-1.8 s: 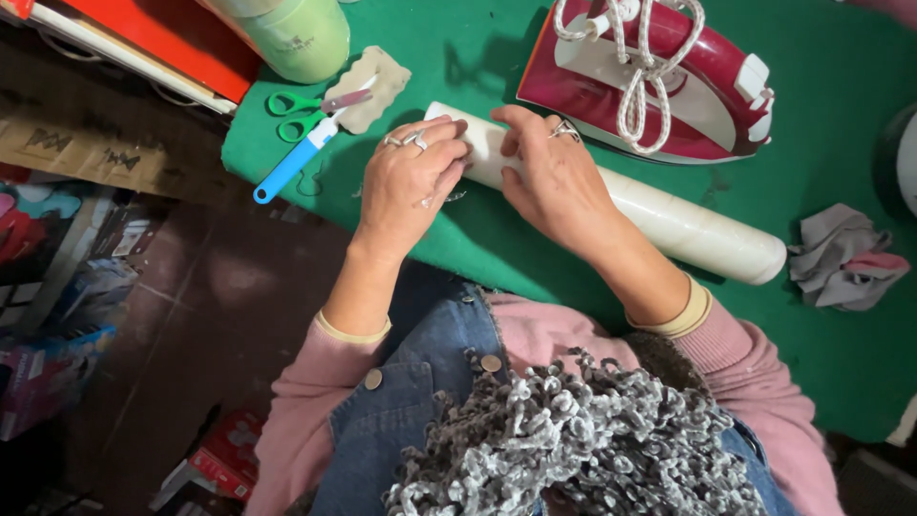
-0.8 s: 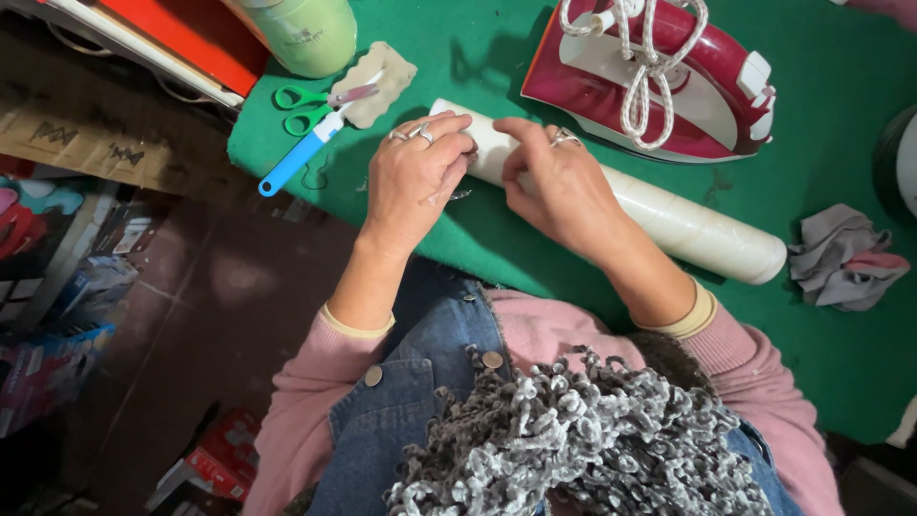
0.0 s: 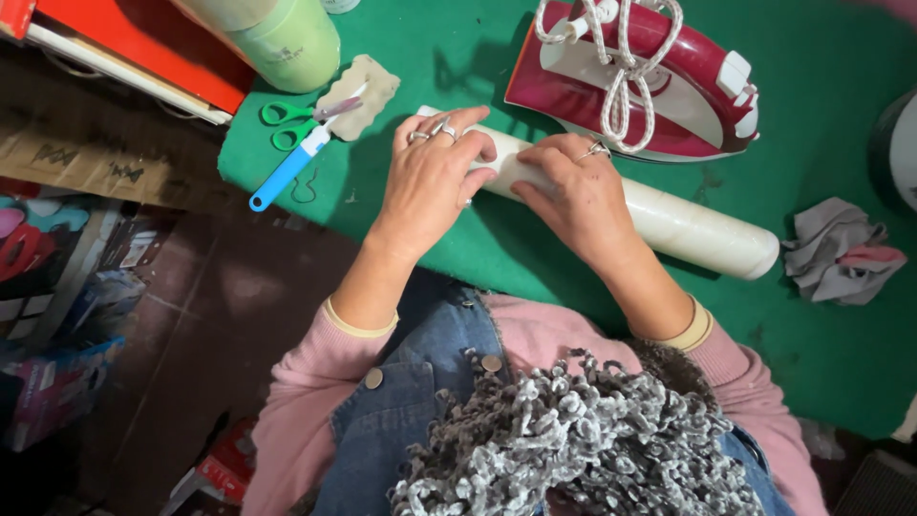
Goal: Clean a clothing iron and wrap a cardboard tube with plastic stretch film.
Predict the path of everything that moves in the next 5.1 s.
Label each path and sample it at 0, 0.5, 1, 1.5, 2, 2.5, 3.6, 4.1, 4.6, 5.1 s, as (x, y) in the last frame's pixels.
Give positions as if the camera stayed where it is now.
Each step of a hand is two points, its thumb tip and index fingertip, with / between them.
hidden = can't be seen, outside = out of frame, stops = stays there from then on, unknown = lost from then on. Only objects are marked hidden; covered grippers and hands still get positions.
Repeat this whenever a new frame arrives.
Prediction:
roll of plastic stretch film on a cardboard tube: (596, 192) (600, 192) (591, 194) (576, 185) (544, 172) (543, 171) (541, 172) stops
left hand: (489, 175)/(482, 155) (489, 173)/(481, 159) (482, 195)/(487, 132) (465, 187)/(473, 126) (523, 186)/(526, 164) (532, 176)/(531, 170) (525, 198)/(543, 162) stops
right hand: (521, 190)/(528, 157) (526, 192)/(534, 156) (621, 237)/(636, 188) (678, 253)/(717, 202) (642, 244)/(677, 193) (644, 243)/(680, 194) (673, 243)/(693, 214) (662, 224)/(672, 211) (662, 220)/(675, 211) (683, 223)/(697, 205)

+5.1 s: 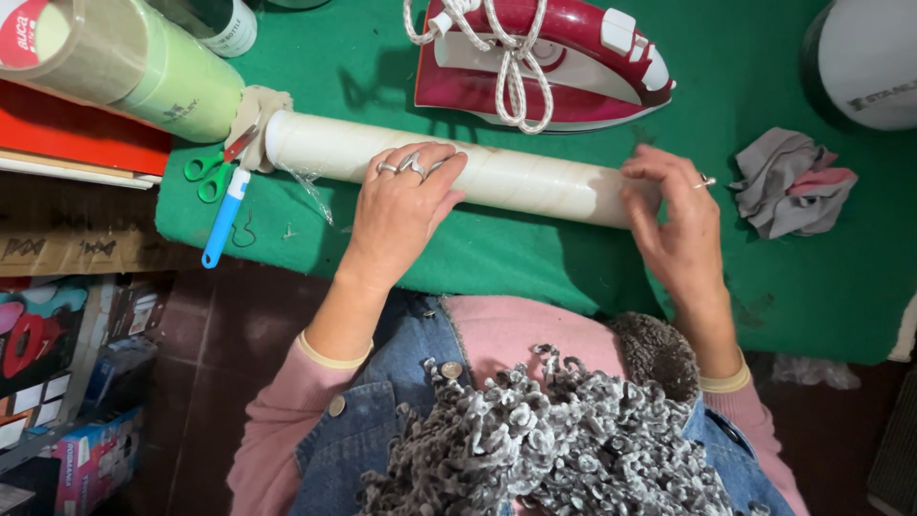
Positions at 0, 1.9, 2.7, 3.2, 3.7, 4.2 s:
left hand: (455, 198)/(461, 160) (454, 199)/(459, 161) (556, 207)/(566, 179) (568, 196)/(574, 194) (568, 195)/(571, 188) (567, 197)/(573, 186)
right hand: (623, 196)/(632, 175) (599, 204)/(604, 189) (603, 202)/(609, 192) (622, 222)/(650, 168) (609, 211)/(625, 169) (604, 192)/(616, 180)

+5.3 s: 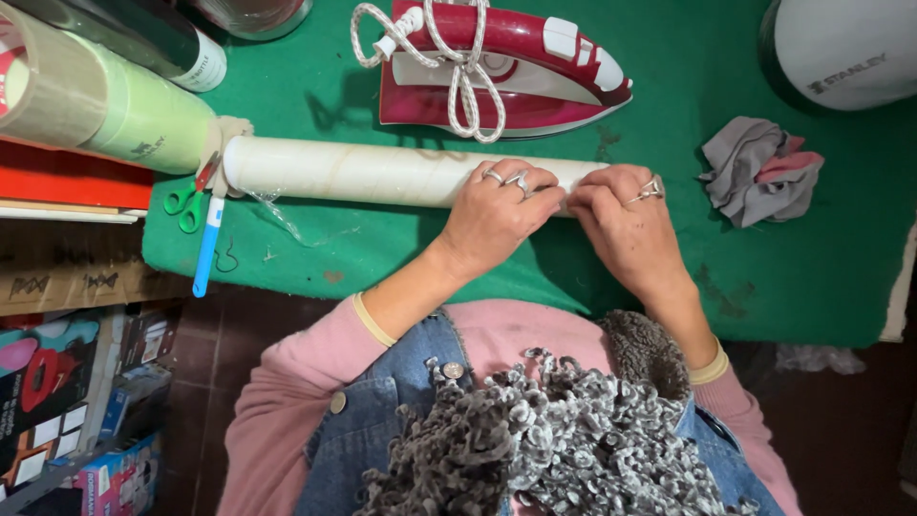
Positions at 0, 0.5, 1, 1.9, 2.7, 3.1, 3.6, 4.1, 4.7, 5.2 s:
right hand: (574, 210)/(580, 198) (601, 211)/(605, 180) (594, 202)/(608, 176) (585, 215)/(594, 174) (593, 211)/(606, 176) (591, 207)/(595, 182) (593, 204)/(598, 196) (632, 189)/(630, 173) (604, 207)/(615, 182) (585, 214)/(596, 185)

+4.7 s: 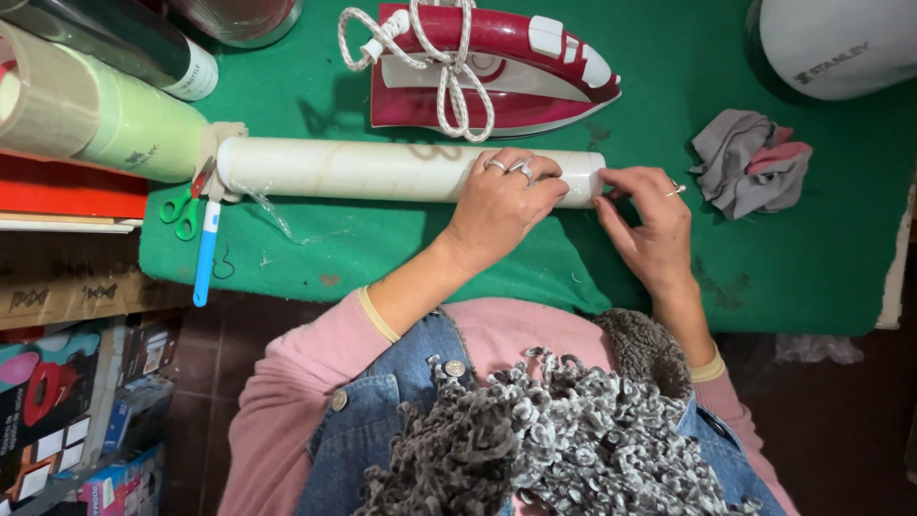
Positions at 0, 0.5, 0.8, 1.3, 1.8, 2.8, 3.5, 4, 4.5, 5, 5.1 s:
left hand: (553, 199)/(557, 192) (549, 207)/(555, 198) (544, 204)/(550, 194) (517, 206)/(522, 200) (491, 210)/(492, 175) (452, 215)/(438, 161) (454, 214)/(438, 162) (455, 215)/(438, 162) (458, 213)/(447, 165) (483, 217)/(487, 207) (483, 219)/(488, 208)
right hand: (596, 202)/(606, 177) (578, 210)/(587, 181) (575, 202)/(577, 193) (571, 213)/(573, 205) (550, 206)/(549, 204) (512, 199)/(517, 155) (513, 204)/(513, 154) (511, 203)/(522, 144) (515, 201)/(522, 151) (518, 214)/(516, 180) (521, 221)/(524, 181)

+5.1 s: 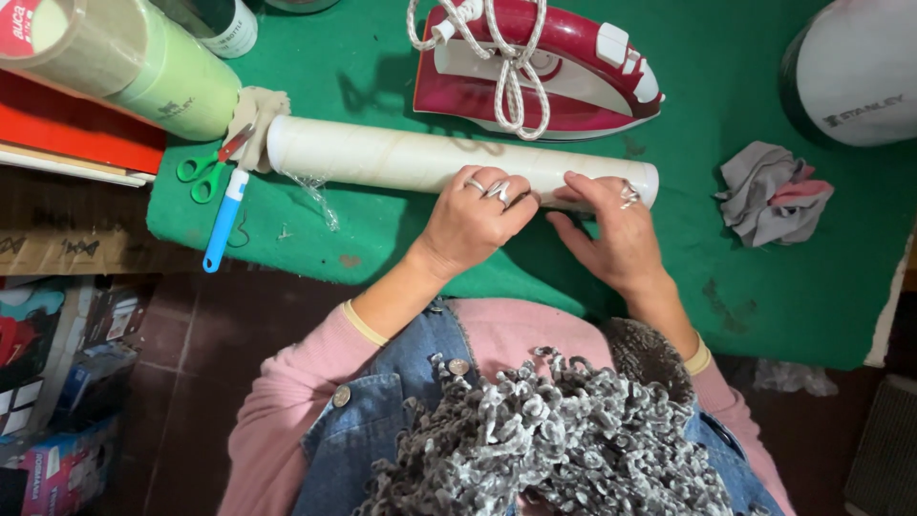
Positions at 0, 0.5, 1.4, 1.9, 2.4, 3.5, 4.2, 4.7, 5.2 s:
roll of plastic stretch film on a cardboard tube: (463, 166) (467, 150) (471, 156) (502, 169) stops
left hand: (522, 210)/(528, 199) (516, 199)/(537, 170) (457, 190)/(454, 139) (484, 199)/(486, 166) (485, 204)/(485, 167) (484, 204)/(484, 168) (486, 203)/(481, 168) (490, 200)/(489, 166) (520, 192)/(530, 179)
right hand: (556, 216)/(571, 175) (577, 229)/(578, 192) (580, 203)/(583, 160) (565, 208)/(580, 183) (548, 194)/(561, 159) (543, 198)/(546, 159) (556, 193)/(560, 184) stops

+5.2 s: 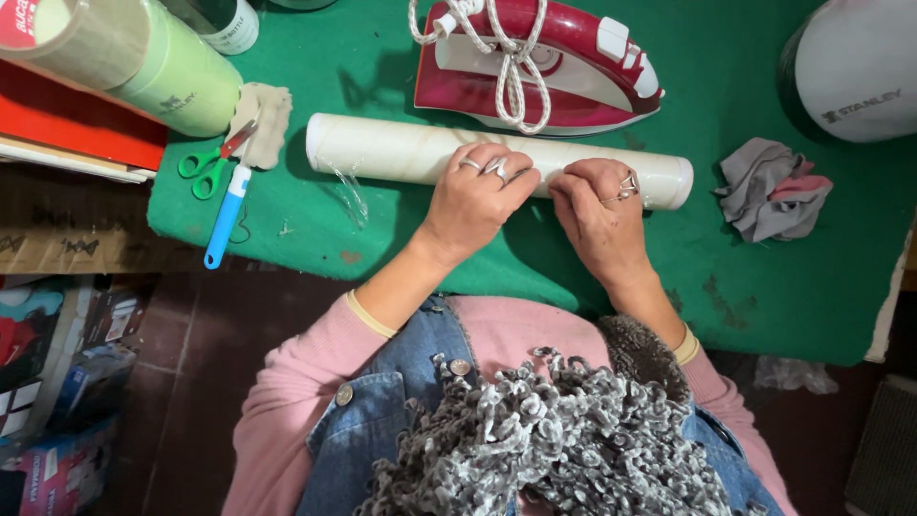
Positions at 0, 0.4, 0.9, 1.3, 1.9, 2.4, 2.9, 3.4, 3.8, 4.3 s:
roll of plastic stretch film on a cardboard tube: (499, 163) (501, 157) (502, 162) (502, 167) (498, 166) (498, 167) (500, 167) (526, 170) stops
left hand: (521, 186)/(530, 172) (522, 191)/(531, 178) (508, 178)/(509, 144) (481, 186)/(478, 157) (477, 184)/(475, 162) (479, 187)/(473, 162) (476, 185)/(470, 137) (495, 194)/(488, 154) (499, 191)/(484, 138) (498, 194)/(485, 137)
right hand: (557, 194)/(560, 184) (557, 198)/(567, 161) (567, 200)/(575, 168) (539, 194)/(543, 174) (514, 186)/(512, 138) (511, 200)/(519, 154) (512, 203)/(515, 171) (537, 208)/(539, 152) (519, 192)/(527, 153) (516, 190)/(517, 148)

